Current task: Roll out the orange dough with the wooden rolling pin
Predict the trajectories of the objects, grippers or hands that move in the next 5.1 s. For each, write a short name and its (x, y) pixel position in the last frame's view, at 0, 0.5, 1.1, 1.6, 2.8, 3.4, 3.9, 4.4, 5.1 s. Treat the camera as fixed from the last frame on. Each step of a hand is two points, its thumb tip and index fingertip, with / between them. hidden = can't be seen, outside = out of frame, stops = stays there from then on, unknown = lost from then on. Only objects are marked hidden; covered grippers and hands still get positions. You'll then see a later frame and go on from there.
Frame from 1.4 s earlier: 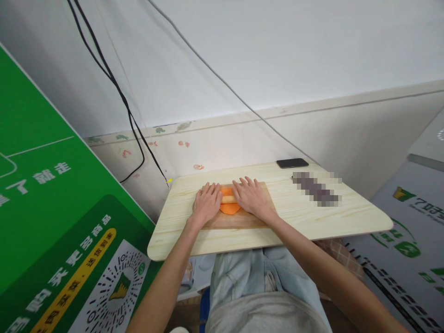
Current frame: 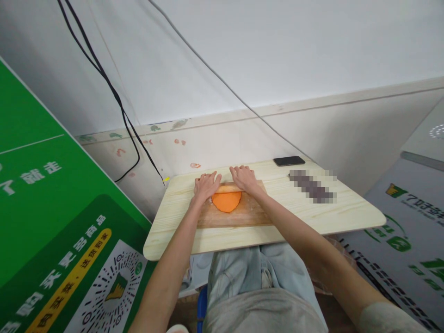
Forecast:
left hand: (219, 174)/(217, 173) (217, 179)/(215, 175) (208, 176)/(211, 180) (206, 177)/(210, 181) (207, 182)/(209, 182) (206, 181)/(208, 183) stops
right hand: (232, 169)/(234, 172) (232, 174)/(233, 176) (233, 170)/(234, 173) (230, 173)/(233, 174) (228, 175)/(233, 177) (229, 173)/(233, 174) (227, 178)/(233, 178) (231, 168)/(236, 170) (231, 168)/(236, 170)

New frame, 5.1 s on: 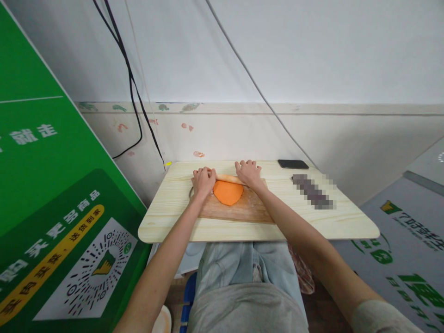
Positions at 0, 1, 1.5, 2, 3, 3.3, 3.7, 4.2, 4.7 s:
wooden rolling pin: (230, 179) (226, 187) (228, 185) (238, 166) (235, 168) stops
left hand: (213, 170)/(212, 174) (205, 167)/(208, 171) (208, 168)/(209, 169) (210, 169)/(212, 170) (235, 203)/(238, 181) (234, 200)/(236, 177) (231, 200)/(236, 176) (234, 200)/(235, 176) (238, 198)/(235, 176)
right hand: (237, 162)/(240, 166) (234, 179)/(236, 174) (235, 187)/(234, 185) (246, 174)/(246, 174) stops

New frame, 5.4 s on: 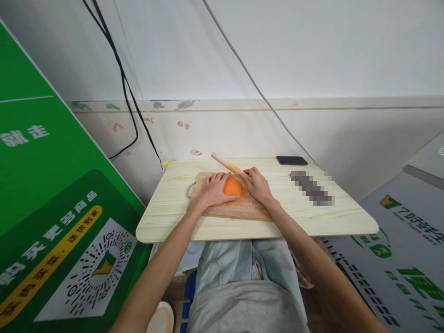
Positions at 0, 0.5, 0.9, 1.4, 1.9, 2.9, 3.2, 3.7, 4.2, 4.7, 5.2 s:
wooden rolling pin: (232, 167) (232, 167) (232, 167) (232, 167) (232, 167) (232, 168) (230, 173) (230, 179) (229, 178) (229, 182) (230, 178)
left hand: (236, 195)/(231, 176) (236, 195)/(230, 175) (228, 178)/(228, 171) (216, 178)/(220, 177) (219, 180)/(221, 179) (218, 180)/(218, 178) (202, 171)/(202, 165) (211, 172)/(214, 170) (216, 168)/(216, 163) (213, 175)/(214, 166) (215, 168)/(214, 162)

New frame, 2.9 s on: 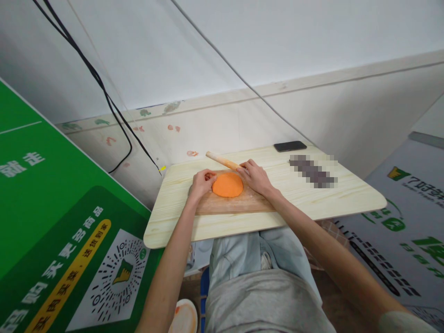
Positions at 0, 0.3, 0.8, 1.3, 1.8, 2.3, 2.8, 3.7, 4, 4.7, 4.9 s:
wooden rolling pin: (228, 164) (227, 169) (228, 175) (227, 175) (227, 178) (228, 174) (228, 174) (225, 173) (228, 174) (234, 174) (235, 174)
left hand: (216, 178)/(216, 176) (199, 171)/(198, 165) (208, 171)/(211, 169) (213, 166)/(213, 161) (211, 174)/(210, 164) (212, 166)/(210, 160) (209, 175)/(210, 176) (219, 182)/(220, 183) (206, 171)/(210, 171) (217, 160)/(221, 160) (218, 164)/(220, 162)
right hand: (238, 168)/(238, 169) (237, 172)/(236, 172) (237, 170)/(237, 173) (238, 168)/(237, 162) (238, 172)/(237, 167) (239, 165)/(239, 167) (236, 164)/(239, 169) (236, 163)/(239, 170) (236, 163)/(240, 169) (252, 159)/(252, 166) (252, 159)/(253, 167)

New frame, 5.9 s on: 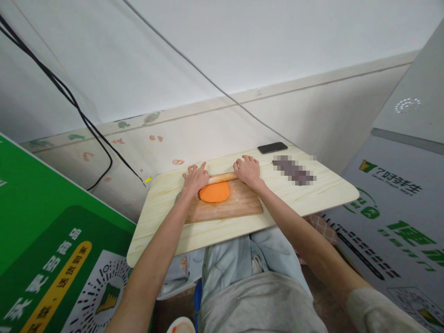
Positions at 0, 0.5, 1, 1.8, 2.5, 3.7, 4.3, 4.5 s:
wooden rolling pin: (221, 178) (222, 178) (222, 177) (228, 179) (227, 177) (219, 183) (217, 185) (218, 189)
left hand: (204, 171)/(204, 162) (206, 175)/(206, 177) (205, 171)/(206, 170) (219, 169)/(217, 164) (220, 168)/(216, 166) (208, 177)/(210, 178) (202, 178)/(204, 177) (201, 182)/(203, 175)
right hand: (237, 162)/(238, 164) (237, 166)/(237, 167) (237, 165)/(238, 167) (237, 170)/(237, 167) (235, 168)/(236, 164) (229, 169)/(234, 176) (230, 173)/(231, 173) (230, 178)/(230, 172)

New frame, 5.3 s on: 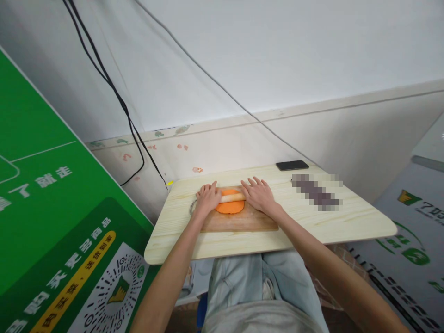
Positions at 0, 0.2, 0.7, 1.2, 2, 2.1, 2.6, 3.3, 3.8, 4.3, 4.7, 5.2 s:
left hand: (217, 189)/(217, 182) (217, 189)/(217, 183) (217, 196)/(219, 190) (216, 188)/(216, 181) (219, 195)/(214, 185) (219, 193)/(215, 186) (214, 183)/(213, 179) (219, 191)/(218, 186) (220, 195)/(221, 191) (211, 192)/(215, 192) (212, 193)/(214, 191) (205, 191)/(208, 190)
right hand: (243, 187)/(242, 181) (243, 187)/(242, 181) (244, 194)/(243, 188) (241, 186)/(241, 179) (241, 195)/(241, 187) (241, 191)/(241, 185) (238, 181)/(240, 183) (241, 186)/(242, 185) (242, 192)/(241, 187) (242, 203)/(235, 197) (236, 202)/(231, 197) (222, 202)/(220, 195)

